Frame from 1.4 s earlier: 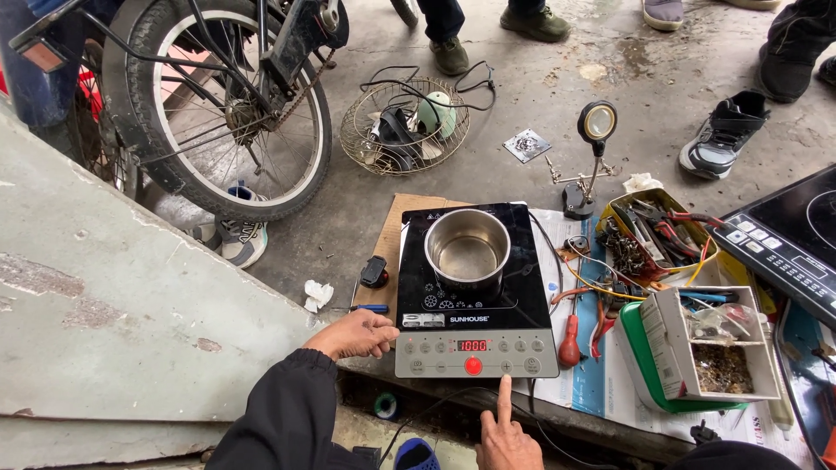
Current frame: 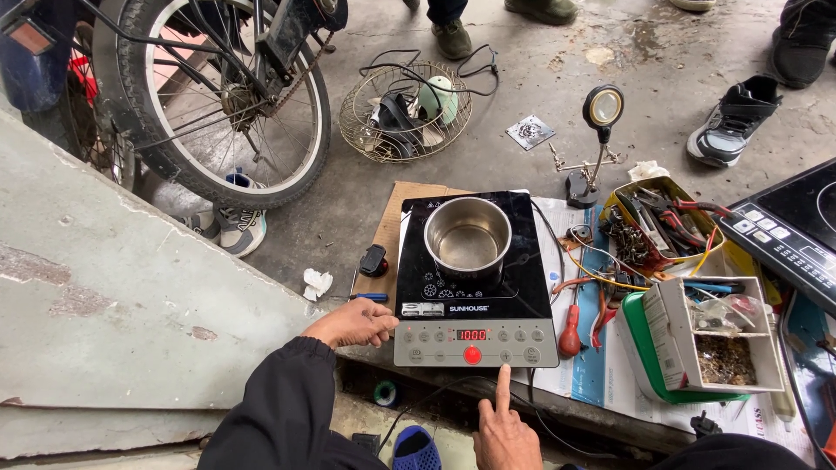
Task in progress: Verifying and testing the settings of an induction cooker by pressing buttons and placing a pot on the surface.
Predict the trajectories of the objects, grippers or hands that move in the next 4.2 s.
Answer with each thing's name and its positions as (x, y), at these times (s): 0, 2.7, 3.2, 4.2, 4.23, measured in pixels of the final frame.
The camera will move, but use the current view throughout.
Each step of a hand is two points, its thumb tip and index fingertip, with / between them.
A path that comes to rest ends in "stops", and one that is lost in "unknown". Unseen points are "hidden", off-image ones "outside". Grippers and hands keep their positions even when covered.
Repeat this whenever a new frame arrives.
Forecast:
left hand: (394, 322)/(394, 334) (402, 314)/(407, 323) (406, 313)/(409, 322) (398, 324)/(388, 309) (397, 324)/(388, 309)
right hand: (485, 438)/(494, 421) (619, 322)/(618, 301) (621, 324)/(618, 317) (598, 319)/(595, 315) (600, 320)/(596, 316)

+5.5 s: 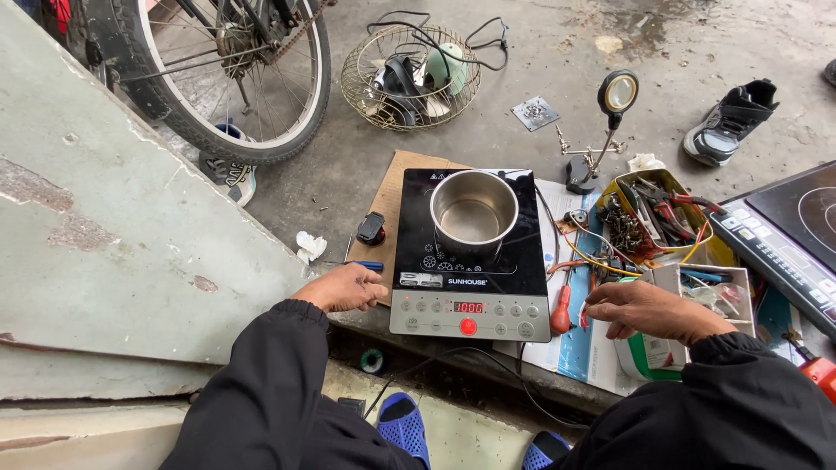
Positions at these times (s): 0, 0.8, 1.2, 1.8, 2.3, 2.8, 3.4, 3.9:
left hand: (383, 292)/(380, 297) (378, 291)/(374, 282) (376, 290)/(372, 280) (374, 289)/(372, 284) (373, 290)/(371, 280) (363, 296)/(361, 285) (351, 304)/(353, 293) (364, 300)/(362, 303)
right hand: (590, 311)/(587, 309) (591, 309)/(587, 309) (592, 307)/(587, 307) (592, 307)/(588, 307) (577, 313)/(582, 291) (429, 400)/(433, 374) (430, 380)/(432, 376) (431, 390)/(430, 364)

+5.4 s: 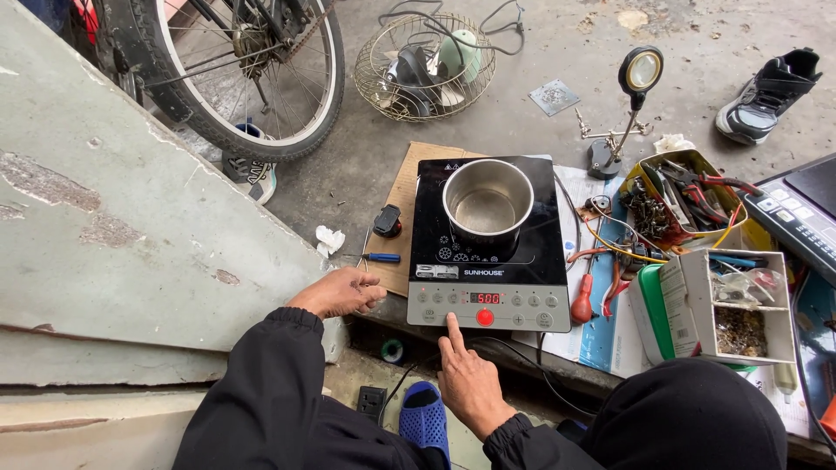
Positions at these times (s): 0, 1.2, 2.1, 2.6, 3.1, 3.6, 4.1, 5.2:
black and silver Sunhouse induction cooker: (487, 243) (480, 243) (468, 238) stops
left hand: (381, 295)/(380, 292) (383, 288)/(380, 298) (396, 330)/(395, 296) (400, 340)/(416, 294) (403, 338)/(414, 294) (404, 342)/(415, 297) stops
right hand: (450, 370)/(449, 353) (547, 323)/(554, 321) (658, 298)/(678, 247) (692, 295)/(710, 256) (690, 301)/(703, 269) (686, 305)/(703, 271) (683, 301)/(691, 272) (678, 306)/(682, 284)

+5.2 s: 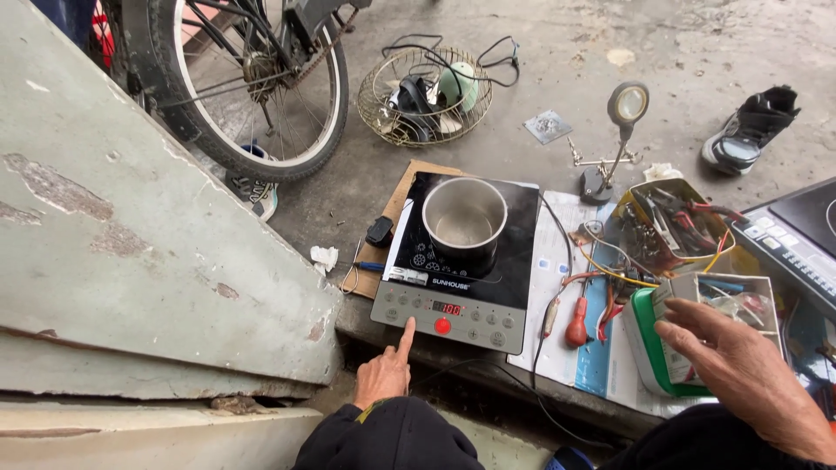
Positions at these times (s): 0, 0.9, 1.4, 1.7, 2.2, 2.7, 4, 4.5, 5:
left hand: (402, 368)/(408, 317) (396, 373)/(402, 321) (398, 381)/(400, 325) (396, 383)/(398, 327) (398, 385)/(399, 328) (396, 385)/(397, 329) (452, 358)/(435, 355) (426, 323)/(399, 332) (409, 314)/(375, 335)
right hand: (663, 332)/(669, 310) (659, 330)/(663, 304) (664, 330)/(663, 306) (659, 331)/(659, 306) (658, 333)/(659, 309) (651, 345)/(657, 315) (460, 423)/(466, 374) (467, 405)/(476, 362) (478, 396)/(488, 359)

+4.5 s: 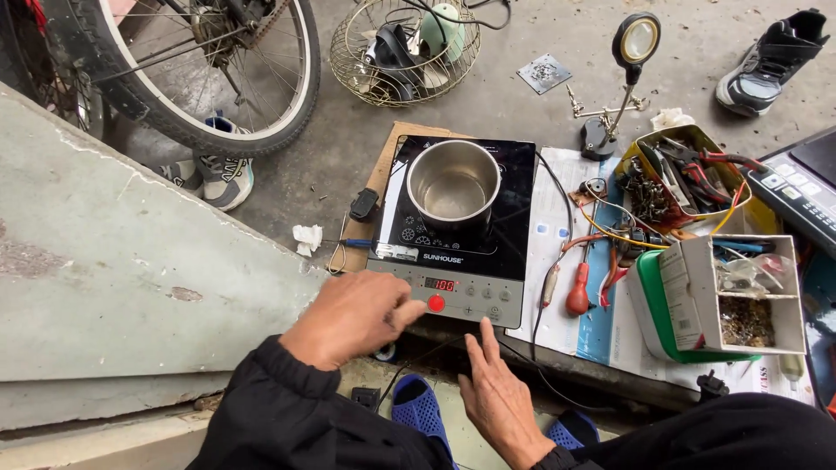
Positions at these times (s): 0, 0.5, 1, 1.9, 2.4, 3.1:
left hand: (417, 308)/(388, 319) (398, 301)/(362, 325) (393, 309)/(362, 326) (407, 310)/(373, 326) (415, 317)/(383, 332) (415, 319)/(381, 335)
right hand: (467, 383)/(475, 338) (478, 371)/(487, 333) (475, 372)/(486, 337) (477, 373)/(485, 358) (470, 380)/(477, 346) (473, 379)/(484, 354)

